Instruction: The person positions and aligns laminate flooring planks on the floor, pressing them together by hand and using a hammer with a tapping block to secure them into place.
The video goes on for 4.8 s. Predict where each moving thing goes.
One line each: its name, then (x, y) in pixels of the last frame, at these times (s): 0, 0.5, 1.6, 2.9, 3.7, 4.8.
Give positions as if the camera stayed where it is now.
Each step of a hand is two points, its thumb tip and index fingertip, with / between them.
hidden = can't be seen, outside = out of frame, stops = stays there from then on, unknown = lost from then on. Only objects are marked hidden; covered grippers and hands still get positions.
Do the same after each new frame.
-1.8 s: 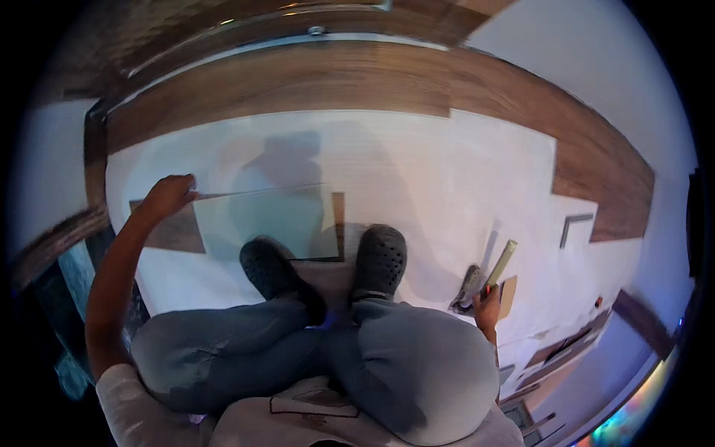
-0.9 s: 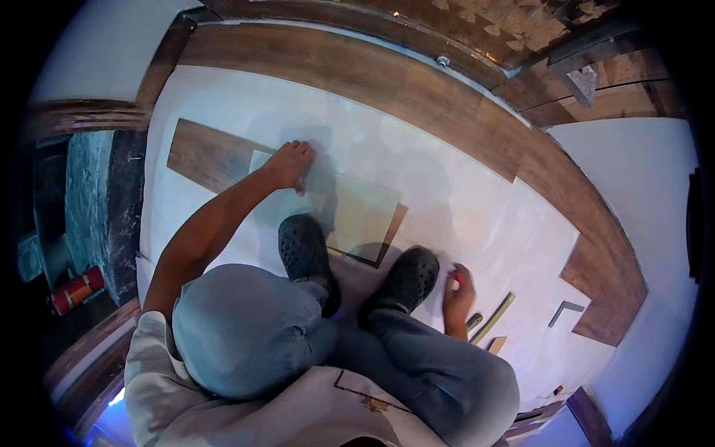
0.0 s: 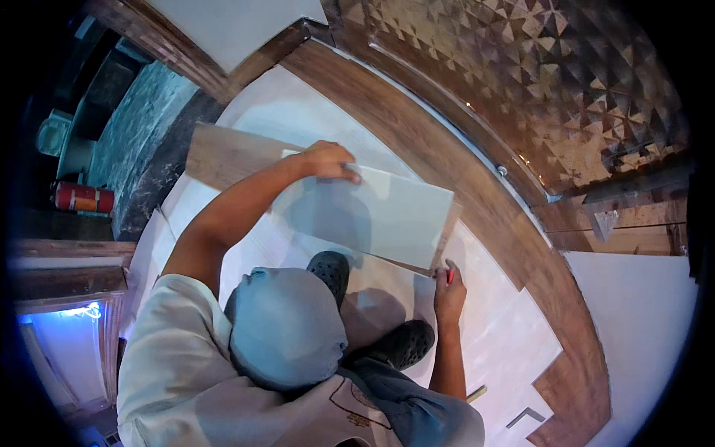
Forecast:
red pencil: (449, 275) (453, 367) (504, 295) (471, 370) stops
stack of grey and brown laminate offcuts: (330, 207) (255, 217) (401, 236) stops
long notched wood laminate plank: (425, 140) (425, 140) (425, 140) (425, 140) (412, 166) (410, 167)
stepped panel of joined laminate planks: (575, 352) (575, 352) (575, 352) (575, 352) (581, 340) (583, 336)
left hand: (355, 183)/(341, 171) (250, 200)/(241, 201) (337, 135)/(331, 121) (390, 159)/(380, 159) (428, 181)/(418, 187) (424, 186)/(423, 185)
right hand: (443, 272)/(445, 266) (444, 360)/(443, 366) (504, 288)/(505, 293) (554, 309)/(556, 313) (556, 293)/(568, 300) (535, 305)/(528, 304)

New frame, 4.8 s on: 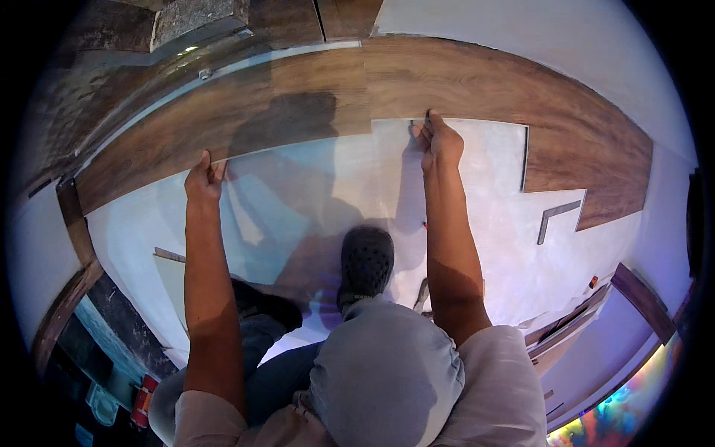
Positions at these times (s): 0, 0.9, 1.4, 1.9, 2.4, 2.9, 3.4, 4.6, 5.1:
left hand: (204, 153)/(207, 150) (217, 155)/(216, 156) (214, 158)/(215, 156) (166, 175)/(169, 169) (164, 173)/(169, 166) (164, 171)/(169, 164) (169, 170)/(173, 167) stops
right hand: (434, 112)/(426, 116) (427, 113)/(424, 123) (357, 138)/(364, 117) (357, 141)/(362, 118) (360, 139)/(362, 115) (360, 135)/(362, 113) (360, 134)/(361, 113) (362, 136)/(364, 118) (362, 133)/(366, 120)

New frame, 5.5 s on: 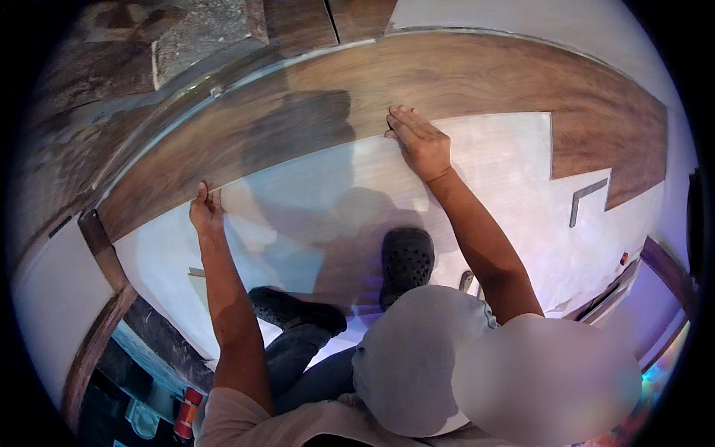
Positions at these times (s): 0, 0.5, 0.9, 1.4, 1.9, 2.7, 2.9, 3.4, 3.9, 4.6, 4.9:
long notched wood laminate plank: (229, 134) (228, 133) (228, 133) (228, 134) (227, 134) (225, 134) (224, 135) (223, 134) (229, 128) (212, 126) (212, 126)
left hand: (202, 186)/(202, 183) (199, 184)/(201, 180) (198, 184)/(200, 180) (200, 181)/(204, 178) (199, 182)/(203, 179) (199, 181)/(200, 178) (199, 181)/(202, 180) (201, 173)/(205, 176) (203, 172)/(199, 189) (220, 183)/(191, 195) (243, 153)/(207, 163)
right hand: (391, 132)/(393, 119) (392, 129)/(393, 119) (392, 128)/(393, 118) (394, 126)/(395, 115) (395, 125)/(395, 115) (392, 114)/(391, 98) (364, 82)/(366, 58) (364, 80)/(366, 55) (372, 76)/(367, 53) (364, 124)/(357, 76) (405, 119)/(403, 74)

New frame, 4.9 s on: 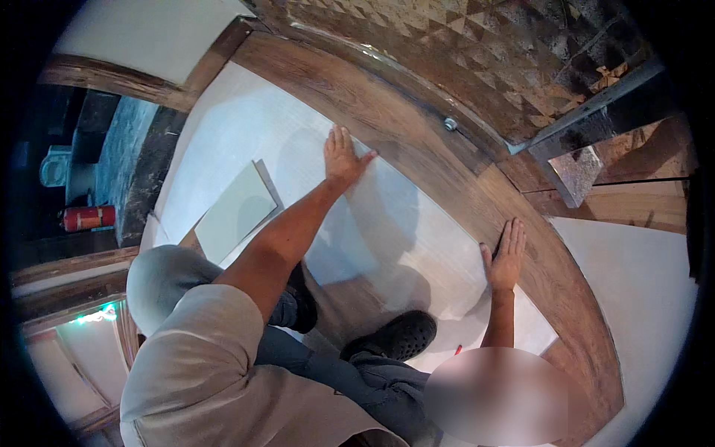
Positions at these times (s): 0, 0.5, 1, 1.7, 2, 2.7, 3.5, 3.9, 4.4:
left hand: (360, 157)/(332, 133) (309, 132)/(288, 119) (257, 108)/(240, 100) (236, 100)/(225, 94) stops
right hand: (477, 245)/(503, 220) (461, 207)/(472, 180) (459, 208)/(471, 180) (220, 104)/(209, 87) (256, 80)/(248, 63) (242, 93)/(235, 75) (274, 97)/(270, 80) (248, 72)/(252, 56) (242, 76)/(248, 59)

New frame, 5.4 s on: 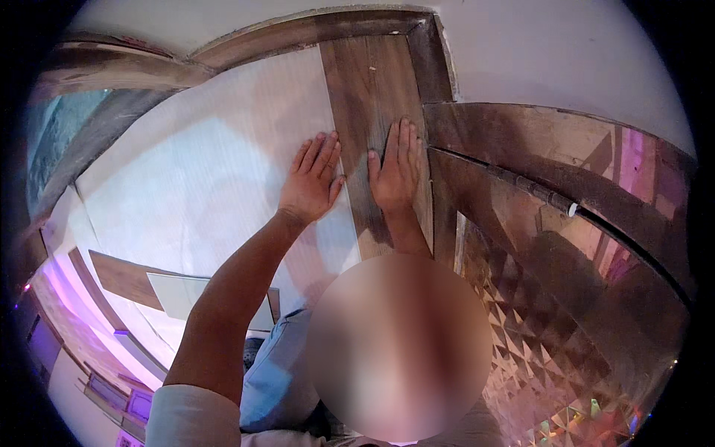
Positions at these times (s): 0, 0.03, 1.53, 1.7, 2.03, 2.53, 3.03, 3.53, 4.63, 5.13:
left hand: (342, 178)/(337, 143) (343, 178)/(338, 143) (346, 294)/(367, 284) (366, 330)/(383, 322) (392, 351)/(407, 348) (387, 352)/(403, 348) (386, 353)/(401, 348) (375, 322)/(373, 305) stops
right hand: (375, 158)/(399, 130) (375, 162)/(399, 134) (363, 378)/(373, 373) (392, 372)/(402, 369) (383, 373)/(395, 369) (393, 374)/(404, 368) (394, 367)/(411, 361) (381, 366)/(399, 357) (391, 363)/(408, 361) (405, 367)/(416, 373)

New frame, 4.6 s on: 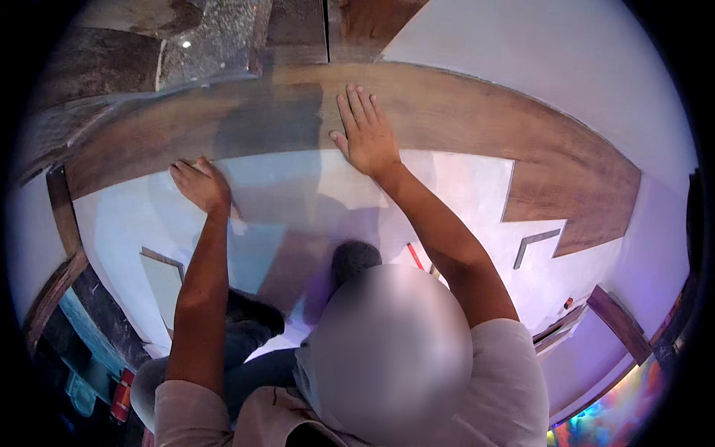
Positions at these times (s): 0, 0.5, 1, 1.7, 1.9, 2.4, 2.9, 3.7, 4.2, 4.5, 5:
red pencil: (414, 256) (414, 256) (414, 256) (414, 256) (414, 256) (414, 256) (414, 253) (413, 249) (383, 191) (372, 177) (391, 151)
left hand: (199, 159)/(176, 162) (196, 161)/(173, 164) (192, 158)/(173, 159) (186, 157)/(165, 160) (189, 165)/(170, 164) (197, 157)/(174, 159) (281, 149)/(268, 120) (370, 177)/(365, 133) (237, 229)/(234, 200) (185, 338)/(174, 332) (209, 325)/(203, 316)
right hand: (331, 132)/(339, 96) (370, 103)/(408, 81) (385, 105)/(424, 89) (527, 194)/(542, 190) (529, 164)/(545, 168) (531, 161)/(548, 163) (412, 231)/(421, 216) (414, 249)/(420, 245) (392, 195)/(396, 191) (374, 173)/(372, 154) (406, 148)/(402, 124)

